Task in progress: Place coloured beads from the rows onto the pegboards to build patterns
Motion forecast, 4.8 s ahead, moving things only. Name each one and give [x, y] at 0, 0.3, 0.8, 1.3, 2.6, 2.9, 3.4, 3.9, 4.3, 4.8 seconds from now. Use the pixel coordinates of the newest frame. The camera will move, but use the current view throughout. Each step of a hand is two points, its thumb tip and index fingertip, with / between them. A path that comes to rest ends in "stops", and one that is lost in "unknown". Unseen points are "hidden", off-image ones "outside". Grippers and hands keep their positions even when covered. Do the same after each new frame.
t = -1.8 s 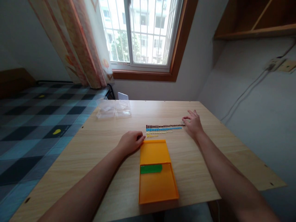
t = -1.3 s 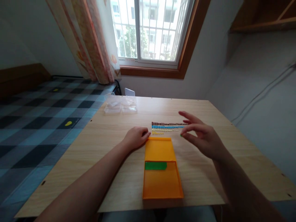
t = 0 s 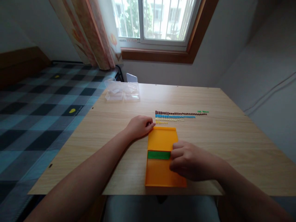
right hand: [173, 169]/[177, 175] [176, 167]/[179, 172] [177, 167]/[179, 172] [177, 171]/[179, 172] [173, 157]/[176, 162] [172, 156]/[176, 162] [183, 132]/[184, 135] [218, 112]/[215, 106] [216, 104]/[219, 103] [201, 106]/[201, 107]

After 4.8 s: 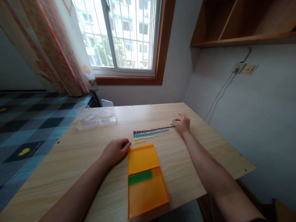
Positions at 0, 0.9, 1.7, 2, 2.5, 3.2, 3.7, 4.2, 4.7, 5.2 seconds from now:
small green bead: [171, 125] hidden hidden [168, 124] [164, 126] [154, 175] [155, 176] [154, 172] stops
left hand: [130, 144]/[128, 149] [130, 145]/[128, 150] [130, 145]/[128, 150] [130, 145]/[128, 150] [131, 146]/[130, 150] [134, 150]/[131, 152] stops
right hand: [174, 120]/[174, 122] [171, 123]/[170, 124] [169, 123]/[169, 123] [169, 124]/[168, 124] [165, 127]/[164, 129] [158, 176]/[157, 182] [160, 177]/[158, 181] [159, 175]/[155, 175] stops

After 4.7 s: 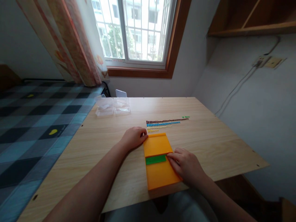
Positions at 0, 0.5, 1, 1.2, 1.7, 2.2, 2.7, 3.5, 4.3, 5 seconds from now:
small green bead: [183, 117] [183, 117] [183, 117] [183, 117] [183, 117] [183, 117] [183, 117] hidden [181, 116] [171, 158]
right hand: [171, 158]/[167, 160] [170, 159]/[167, 160] [170, 158]/[167, 161] [170, 159]/[167, 162] [169, 159]/[166, 162] [181, 133]/[178, 132] [188, 112]/[186, 112] [180, 116]/[180, 116] [181, 116]/[181, 116] [175, 157]/[171, 159]

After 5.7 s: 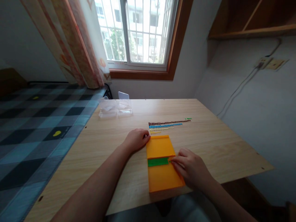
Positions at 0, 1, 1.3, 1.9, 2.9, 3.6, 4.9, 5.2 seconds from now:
small green bead: [186, 119] [186, 119] [186, 119] [186, 119] [185, 117] [189, 110] [171, 163] [169, 161]
right hand: [174, 161]/[171, 163] [173, 162]/[171, 164] [173, 161]/[170, 164] [180, 149]/[178, 151] [185, 117]/[186, 117] [190, 110]/[190, 110] [174, 164]/[171, 166] [173, 163]/[168, 165]

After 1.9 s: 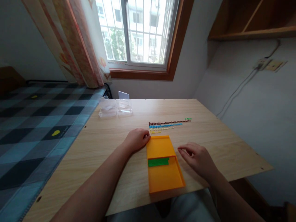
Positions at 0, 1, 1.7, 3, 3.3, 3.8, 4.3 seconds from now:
small green bead: [185, 119] [185, 117] [190, 110] [171, 163] [169, 161] stops
right hand: [181, 149]/[178, 151] [185, 117]/[186, 118] [191, 110]/[190, 110] [175, 164]/[171, 166] stops

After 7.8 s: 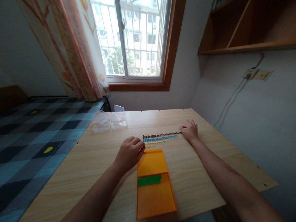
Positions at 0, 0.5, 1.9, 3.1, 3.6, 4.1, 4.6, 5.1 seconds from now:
small green bead: [180, 128] [180, 128] [158, 158] hidden hidden hidden hidden [161, 181]
left hand: [144, 147]/[143, 150] [154, 161]/[151, 165] [158, 160]/[157, 161] [165, 186]/[161, 190] [164, 187]/[165, 189] [164, 191]/[165, 191] [163, 186]/[161, 185] [159, 179]/[162, 180]
right hand: [181, 127]/[181, 128] [180, 128]/[180, 130] [157, 161]/[158, 161] [166, 143]/[165, 145] stops

